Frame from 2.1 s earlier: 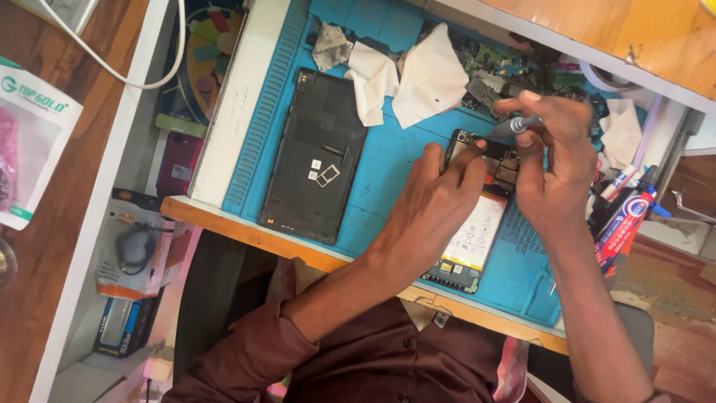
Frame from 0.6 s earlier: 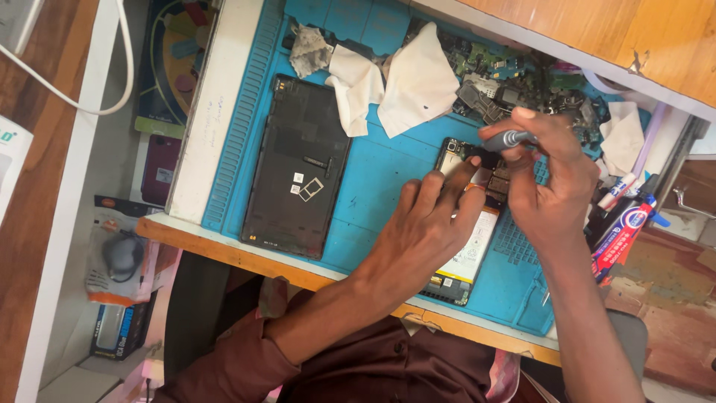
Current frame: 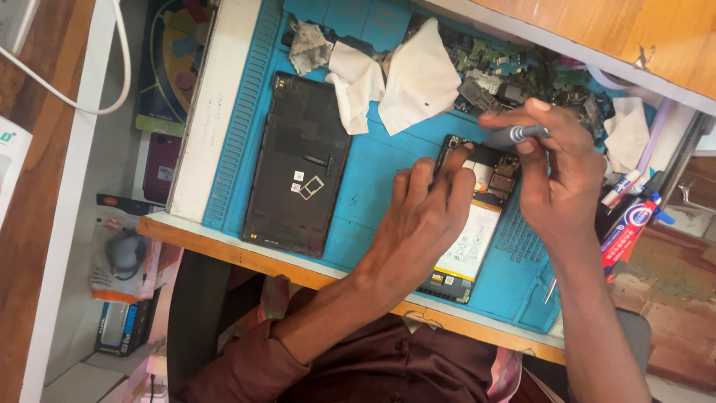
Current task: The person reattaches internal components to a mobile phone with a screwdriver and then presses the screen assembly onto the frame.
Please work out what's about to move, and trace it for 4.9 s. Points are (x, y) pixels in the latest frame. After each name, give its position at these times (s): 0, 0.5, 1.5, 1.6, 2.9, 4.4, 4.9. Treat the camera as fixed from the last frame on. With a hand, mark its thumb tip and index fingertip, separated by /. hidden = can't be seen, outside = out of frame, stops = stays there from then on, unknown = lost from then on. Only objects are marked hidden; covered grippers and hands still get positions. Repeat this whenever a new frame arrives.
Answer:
silver precision screwdriver: (512, 135) (519, 131) (572, 135) (573, 135) (551, 141) (590, 144) (556, 157)
left hand: (447, 198)/(455, 189) (443, 201)/(458, 191) (461, 214)/(471, 209) (460, 215)/(472, 206) (456, 208)/(470, 192) (461, 212)/(471, 203) (469, 203)/(479, 187)
right hand: (521, 136)/(533, 106) (504, 145)/(534, 95) (551, 148)/(625, 102) (551, 146)/(623, 100) (545, 146)/(577, 115) (581, 160)/(650, 113) (558, 166)/(599, 118)

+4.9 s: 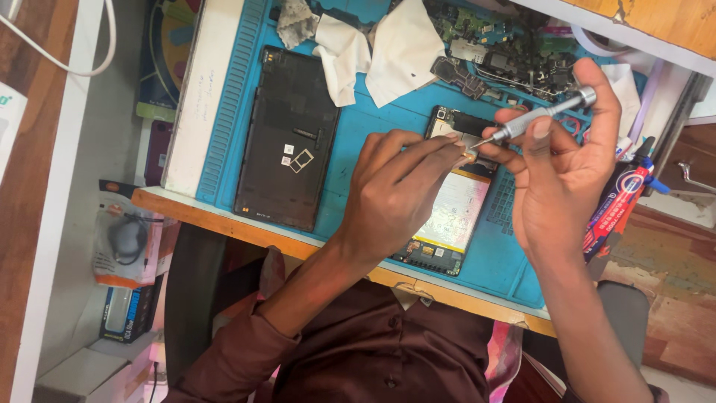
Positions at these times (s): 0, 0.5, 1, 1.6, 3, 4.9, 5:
silver precision screwdriver: (539, 118) (538, 126) (537, 160) (457, 102) (514, 87) stops
opened phone with exposed battery: (453, 193) (453, 193) (449, 193) (441, 197) (441, 189) stops
left hand: (451, 165)/(459, 146) (389, 149)/(389, 135) (432, 196)/(431, 183) (409, 194)/(414, 190) (410, 191)/(415, 180) stops
right hand: (538, 123)/(582, 77) (535, 136)/(591, 84) (535, 167)/(594, 132) (448, 108)/(501, 59) (495, 100)/(568, 59) (497, 110)/(571, 60) (495, 110)/(571, 59)

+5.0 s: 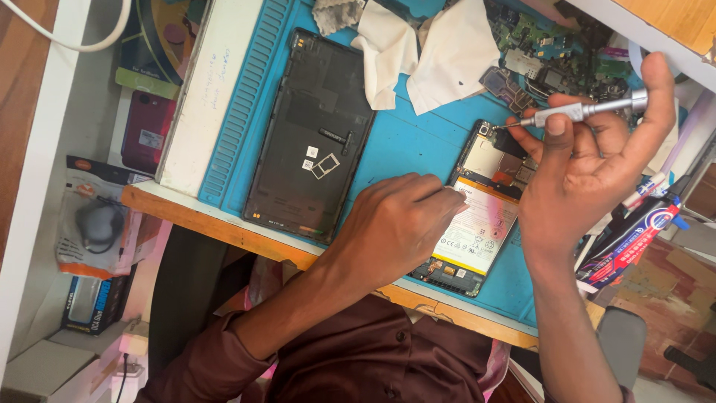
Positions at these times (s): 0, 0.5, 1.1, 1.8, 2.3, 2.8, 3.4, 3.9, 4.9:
silver precision screwdriver: (577, 113) (574, 111) (539, 120) (535, 124) (617, 147) (590, 212) (603, 202) (579, 143) (566, 149)
opened phone with exposed battery: (477, 208) (475, 208) (475, 211) (477, 216) (485, 220) (485, 220) (485, 220) (485, 220) (480, 218)
left hand: (449, 213)/(457, 203) (449, 213)/(456, 202) (451, 214)/(455, 205) (463, 210)/(461, 195) (445, 207)/(468, 199) (452, 214)/(471, 208) (445, 207)/(468, 203) (453, 208)/(465, 193) (449, 208)/(462, 193)
right hand: (552, 133)/(650, 90) (548, 141)/(633, 97) (547, 121)/(571, 90) (522, 128)/(570, 93) (567, 167)/(683, 146) (560, 223)/(678, 197) (571, 229)/(673, 199) (550, 167)/(647, 130) (548, 150)/(623, 133)

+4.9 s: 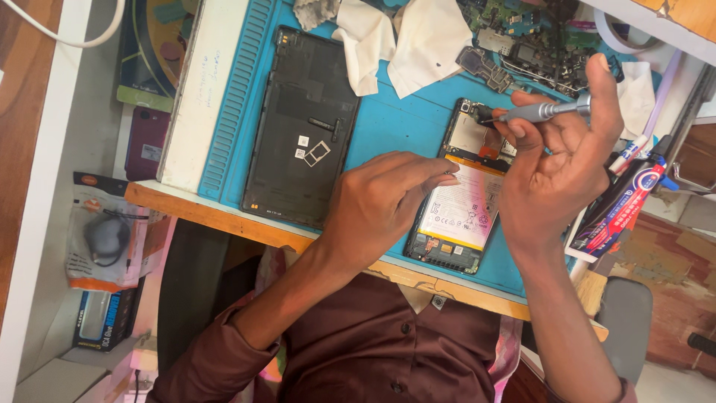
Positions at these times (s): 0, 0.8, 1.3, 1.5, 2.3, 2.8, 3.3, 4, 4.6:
silver precision screwdriver: (541, 112) (528, 106) (521, 112) (519, 106) (520, 115) (544, 153) (532, 167) (541, 170) (540, 174)
left hand: (436, 180)/(446, 163) (439, 187)/(447, 174) (449, 188)/(449, 172) (446, 187)/(449, 171) (445, 186)/(445, 175) (443, 183)/(442, 170) (428, 182)/(451, 165) (428, 181)/(450, 167) (433, 180)/(452, 160)
right hand: (527, 118)/(590, 87) (522, 111)/(555, 68) (525, 116)/(543, 73) (535, 116)/(543, 74) (522, 116)/(540, 77) (529, 159)/(620, 115) (513, 172)/(607, 129) (522, 177)/(616, 138) (521, 180)/(619, 148)

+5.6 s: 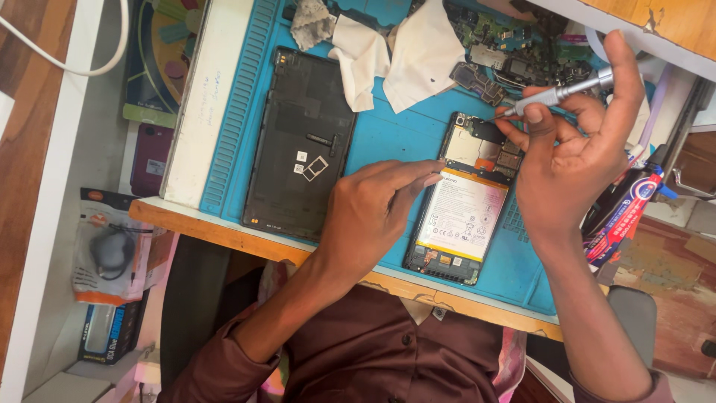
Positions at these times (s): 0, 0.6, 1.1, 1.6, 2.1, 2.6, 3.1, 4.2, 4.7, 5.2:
silver precision screwdriver: (554, 96) (520, 114) (517, 106) (515, 97) (525, 100) (521, 103) (527, 99) (530, 105) (636, 188) (647, 284)
opened phone with exposed battery: (464, 200) (463, 199) (464, 201) (463, 200) (463, 204) (462, 205) (461, 204) (465, 201) (505, 250) (525, 326)
left hand: (426, 179)/(437, 158) (428, 179)/(436, 163) (432, 181)/(438, 166) (436, 188)/(440, 171) (436, 192)/(440, 177) (439, 197)/(440, 186) (438, 198)/(440, 187) (435, 194)/(435, 184) (449, 254)/(472, 250) (463, 302)/(481, 303)
right hand: (532, 114)/(609, 62) (532, 113)/(549, 71) (523, 107)/(528, 71) (524, 109)/(528, 65) (528, 105)/(543, 59) (507, 115)/(536, 69) (504, 111)/(556, 58) (469, 155)/(489, 118) (533, 242)/(553, 209) (528, 330)/(544, 292)

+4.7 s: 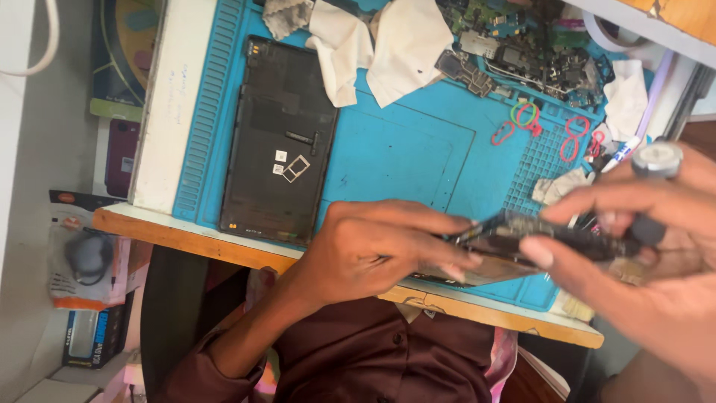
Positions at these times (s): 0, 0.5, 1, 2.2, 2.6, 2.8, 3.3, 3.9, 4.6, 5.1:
silver precision screwdriver: (653, 185) (661, 291) (665, 326) hidden hidden hidden (663, 398) (670, 396) (657, 324) (628, 180)
opened phone with exposed battery: (503, 249) (529, 331) (522, 335) (502, 334) (497, 332) (497, 332) (500, 338) (504, 330) (512, 321) (511, 210)
left hand: (443, 257)/(467, 255) (457, 312)/(476, 315) (456, 316)/(473, 320) (442, 327)/(456, 342) (438, 329)/(456, 341) (438, 327)/(456, 340) (438, 333)/(458, 345) (444, 324)/(459, 333) (449, 308)/(467, 311) (451, 222)/(470, 215)
right hand: (535, 243)/(558, 207) (528, 336)/(545, 299) (525, 352)/(539, 311) (511, 385)/(527, 350) (515, 393)/(525, 354) (518, 397)/(522, 355) (525, 389)/(527, 362) (527, 350)/(515, 323) (545, 330)/(534, 293) (539, 176)/(569, 133)

